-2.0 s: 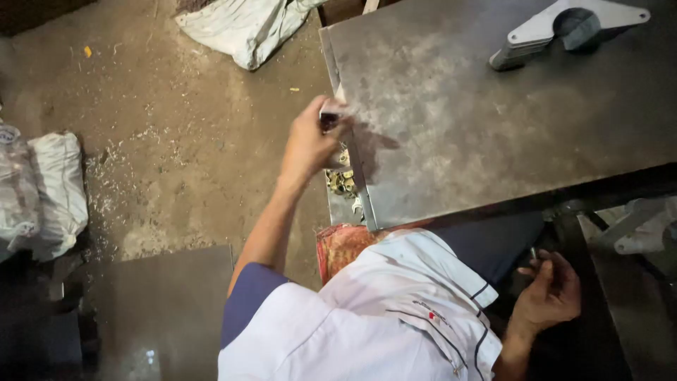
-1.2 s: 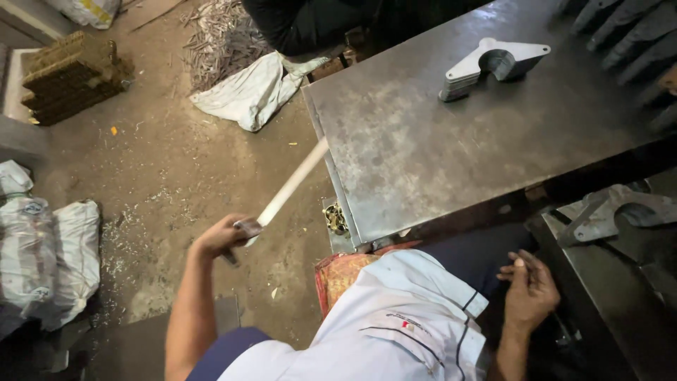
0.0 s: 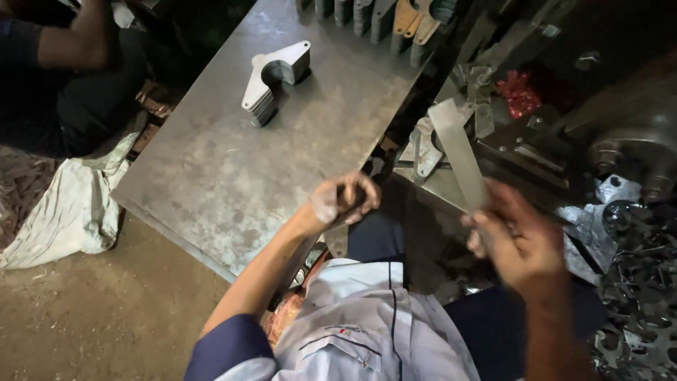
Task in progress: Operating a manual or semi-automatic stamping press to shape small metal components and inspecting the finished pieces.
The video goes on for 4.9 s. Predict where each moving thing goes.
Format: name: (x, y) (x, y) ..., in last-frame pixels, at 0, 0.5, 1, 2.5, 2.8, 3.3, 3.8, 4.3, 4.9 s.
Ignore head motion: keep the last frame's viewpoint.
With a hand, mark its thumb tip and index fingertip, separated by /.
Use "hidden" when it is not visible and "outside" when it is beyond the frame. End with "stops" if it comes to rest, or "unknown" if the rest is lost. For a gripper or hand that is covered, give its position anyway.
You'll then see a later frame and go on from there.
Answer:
steel ruler: (461, 164) (472, 218) (459, 196) (465, 237) (460, 237) (456, 236) (456, 232) stops
bent U-shaped metal bracket: (333, 203) (408, 166) (424, 173) (423, 181) (424, 182) (433, 180) stops
left hand: (339, 188)/(348, 202) (423, 146)/(430, 128) (448, 153)/(451, 136) (398, 147)/(424, 168) (403, 147)/(429, 169) (412, 140)/(438, 163) (413, 136)/(439, 158) (411, 139)/(439, 160) (412, 139)/(432, 166)
right hand: (485, 214)/(485, 182) (488, 263)/(494, 223) (438, 217)/(435, 220) (531, 302)/(504, 276) (516, 309)/(492, 281) (510, 287)/(476, 265) (493, 283)/(489, 248) (493, 278)/(478, 258) (513, 275)/(478, 259)

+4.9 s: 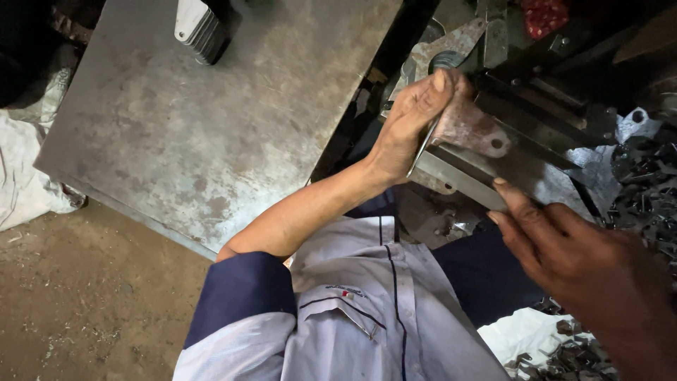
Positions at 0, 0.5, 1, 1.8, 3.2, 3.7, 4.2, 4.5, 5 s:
steel ruler: (476, 189) (538, 158) (606, 140) (510, 185) (515, 195) (513, 197) (511, 198) (507, 194) (496, 184)
bent U-shaped metal bracket: (462, 129) (455, 170) (517, 139) (446, 99) (482, 118) (481, 121) (479, 122) (484, 118) (476, 113)
left hand: (436, 80)/(458, 114) (476, 92)/(474, 139) (459, 109)/(506, 102) (403, 138)/(447, 69) (475, 111)/(498, 119) (472, 114)/(498, 110) (474, 115)/(499, 113) (478, 116)/(508, 98) (462, 105)/(434, 152)
right hand: (544, 236)/(503, 219) (523, 176)/(569, 139) (559, 146)/(559, 159) (550, 240)/(543, 208) (549, 239)/(552, 183) (551, 244)/(548, 191) (547, 245)/(545, 189) (543, 242)/(541, 185) (533, 233)/(525, 178)

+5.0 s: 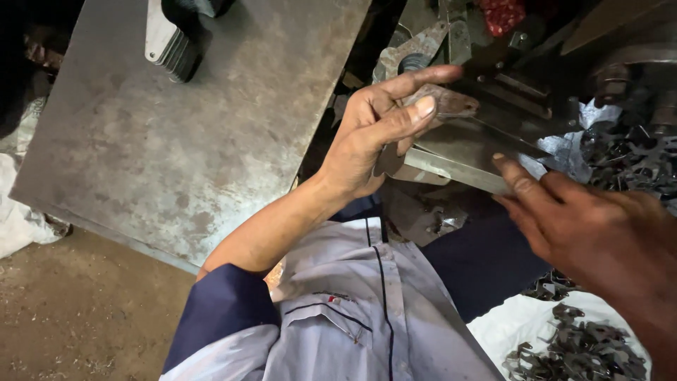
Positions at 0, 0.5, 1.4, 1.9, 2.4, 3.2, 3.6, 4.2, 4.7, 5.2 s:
steel ruler: (471, 177) (470, 175) (471, 179) (476, 190) (434, 236) (254, 124) (116, 290) (104, 282) (103, 249) (84, 232)
bent U-shaped metal bracket: (436, 110) (435, 108) (438, 115) (405, 112) (627, 153) hidden hidden hidden hidden hidden
left hand: (421, 103)/(402, 151) (425, 107)/(440, 112) (430, 112)/(428, 149) (399, 113)/(419, 81) (601, 190)/(628, 157) (261, 236)/(264, 225) (147, 328)/(168, 330) (128, 320)/(149, 318) (118, 262)/(138, 261) (74, 230)/(76, 234)
right hand: (510, 222)/(498, 168) (515, 223)/(505, 167) (517, 223)/(506, 174) (482, 231)/(480, 217) (429, 246)/(430, 239) (262, 170)/(252, 148) (294, 200)/(285, 197) (315, 178)/(309, 177) stops

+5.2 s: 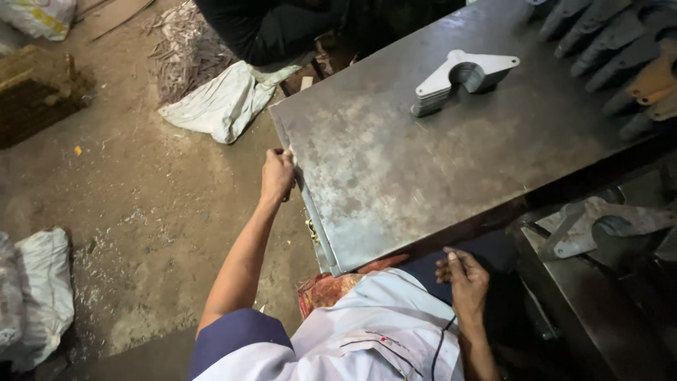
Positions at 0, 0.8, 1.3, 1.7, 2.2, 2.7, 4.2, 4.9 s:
steel ruler: (292, 157) (303, 174) stops
notched metal plate: (592, 217) (619, 231) (669, 248) (672, 348) outside outside outside outside
notched metal plate: hidden hidden hidden (654, 252) (654, 252) (654, 252) (618, 230) (672, 341)
left hand: (288, 152)/(282, 154) (615, 226)/(590, 205) (667, 262)/(645, 256) outside/(650, 331) (631, 354)/(626, 345) outside (624, 225)/(592, 210) outside/(652, 332)
right hand: (452, 256)/(446, 251) (501, 305)/(497, 296) (595, 357)/(575, 337) outside/(656, 367) outside/(658, 366) outside outside outside

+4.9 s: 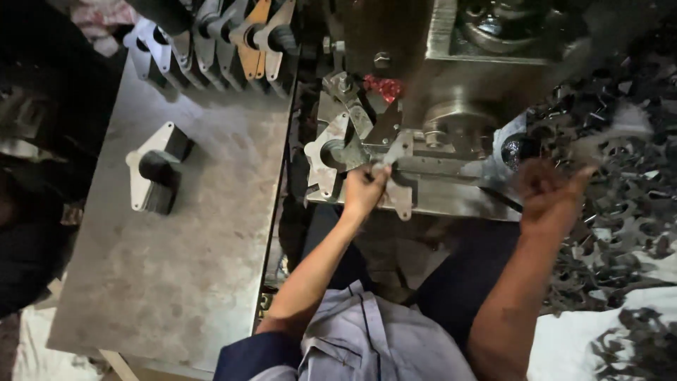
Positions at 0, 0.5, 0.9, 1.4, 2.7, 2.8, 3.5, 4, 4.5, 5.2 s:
notched metal plate: (396, 175) (402, 175) (412, 184) (403, 158) (447, 160) (524, 152) hidden hidden hidden hidden
notched metal plate: (322, 155) (322, 155) (322, 155) (322, 155) (389, 192) (392, 185) (399, 165) (433, 170) (436, 182) (467, 166)
left hand: (391, 168)/(386, 182) (392, 180)/(380, 188) (393, 202)/(386, 187) (404, 157)/(409, 157) (379, 178)/(373, 194) (386, 172)/(382, 189) (384, 211)/(377, 203) (412, 179)/(417, 159) (408, 188)/(415, 179) (326, 144)/(297, 140)
right hand: (558, 168)/(544, 162) (414, 186)/(410, 191) (447, 175)/(422, 184) (457, 185)/(439, 175) (474, 165)/(481, 163) (524, 164)/(516, 166) (426, 179)/(413, 186) (457, 182)/(440, 179) (437, 188)/(430, 180) (441, 168)/(465, 150)

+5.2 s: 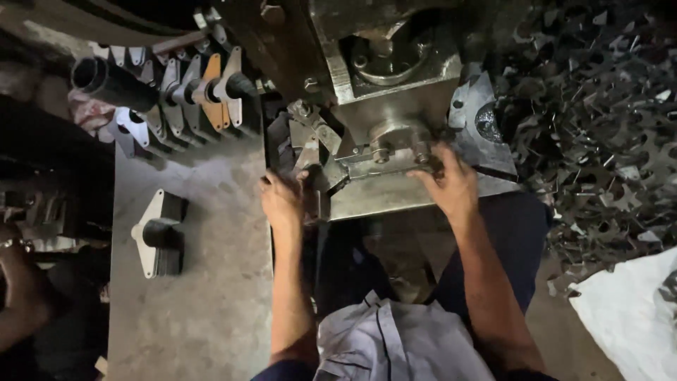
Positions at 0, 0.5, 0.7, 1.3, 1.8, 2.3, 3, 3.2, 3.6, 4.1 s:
notched metal plate: (421, 166) (510, 141) hidden hidden hidden hidden hidden hidden hidden hidden
notched metal plate: (308, 175) (349, 191) (385, 177) (384, 169) (406, 162) (403, 180) (432, 156) (441, 165) hidden hidden
notched metal plate: hidden (304, 174) (304, 174) (304, 174) (304, 174) (304, 174) (305, 181) (344, 196) (377, 169) (373, 168)
left hand: (304, 172)/(277, 175) (334, 181)/(335, 186) (372, 169)/(375, 187) (364, 207)/(362, 211) (383, 169)/(381, 157) (381, 199)/(386, 190) (291, 180)/(283, 189) (330, 193)/(330, 197) (371, 157)/(374, 178) (367, 217)/(364, 219)
right hand: (414, 169)/(432, 146) (510, 145)/(502, 143) (453, 172)/(440, 179) (395, 180)/(392, 183) (431, 170)/(417, 166) (419, 180)/(405, 172) (430, 161)/(432, 149) (446, 164)/(451, 157) (420, 182)/(410, 187) (394, 175)/(391, 179)

